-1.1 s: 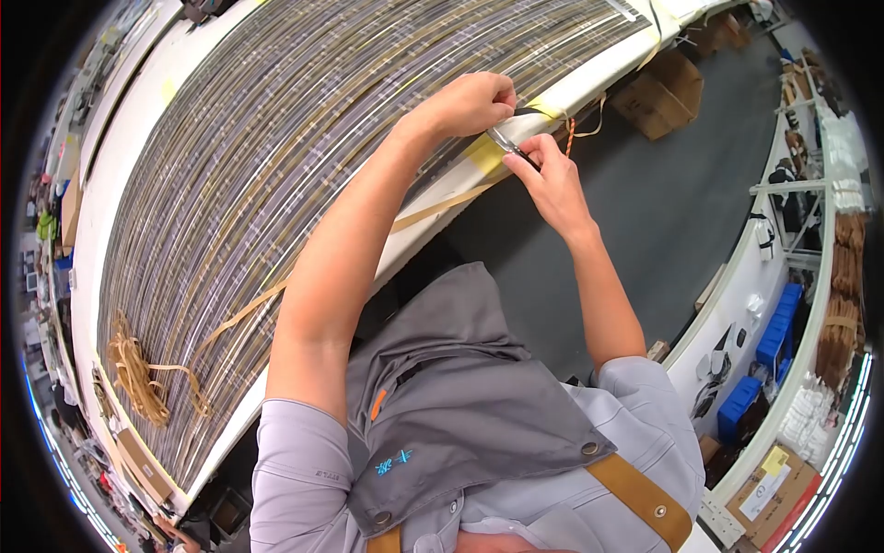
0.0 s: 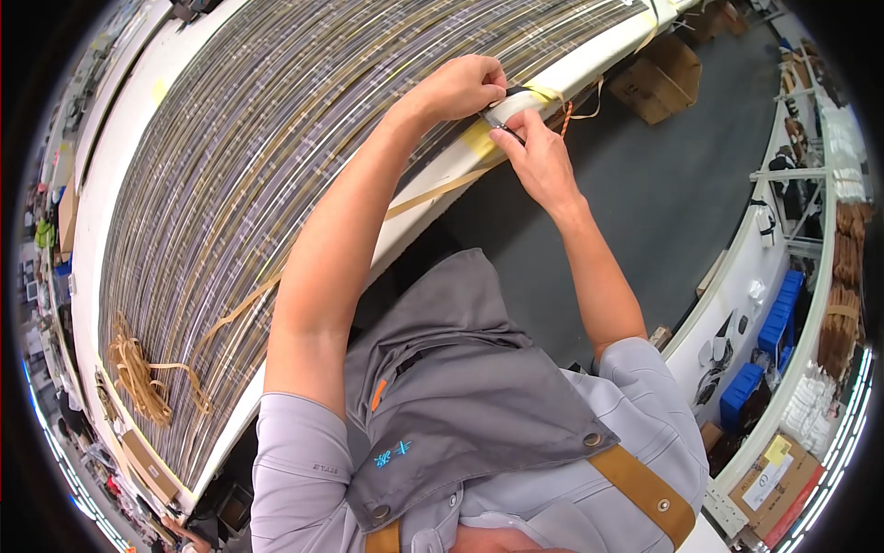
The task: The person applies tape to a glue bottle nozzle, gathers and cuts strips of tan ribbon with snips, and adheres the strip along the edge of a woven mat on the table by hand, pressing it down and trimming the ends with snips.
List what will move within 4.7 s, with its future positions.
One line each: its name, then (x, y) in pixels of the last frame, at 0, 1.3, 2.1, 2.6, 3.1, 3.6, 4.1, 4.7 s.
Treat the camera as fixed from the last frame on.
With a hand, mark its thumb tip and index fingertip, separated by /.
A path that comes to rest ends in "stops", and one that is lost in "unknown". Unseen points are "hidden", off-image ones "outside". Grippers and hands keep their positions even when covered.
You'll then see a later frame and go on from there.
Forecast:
red-handled thread snips: (501, 127) outside outside stops
long tan ribbon: (431, 195) (343, 237) (352, 235) (268, 355) (269, 367) (287, 343) (265, 328) (274, 325)
left hand: (501, 92)/(494, 93) (533, 98)/(535, 96) (497, 168)/(497, 168) (198, 415)/(199, 400) (160, 456)/(161, 449) (142, 441)/(140, 435) (300, 345)/(283, 323) (293, 354)/(272, 330)
right hand: (496, 133)/(513, 127) outside (483, 111)/(486, 138) (487, 198)/(501, 193) (417, 231)/(429, 228) (383, 271)/(393, 269) (362, 297)/(328, 260) (374, 292)/(337, 253)

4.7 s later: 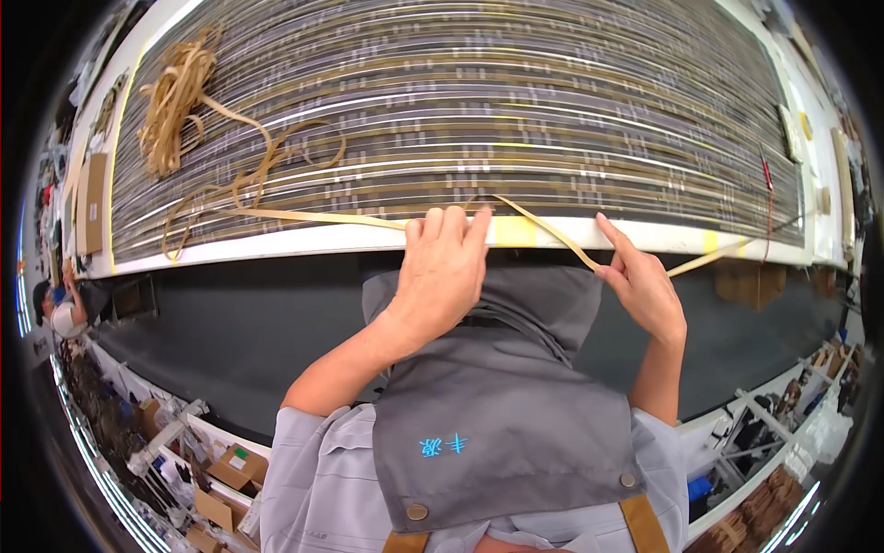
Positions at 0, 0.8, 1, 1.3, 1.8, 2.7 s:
long tan ribbon: (477, 203) (418, 227) (426, 248) (321, 233) (467, 246) (544, 251)
left hand: (478, 250)/(489, 211) (530, 303)/(552, 251) (518, 327)/(536, 305) (210, 206)/(209, 194) (197, 185)/(198, 149) (506, 247)/(515, 240)
right hand: (602, 273)/(603, 217) (600, 318)/(597, 291) (610, 309)/(616, 289) (584, 276)/(580, 260) (554, 270)/(549, 255) (594, 271)/(591, 252)

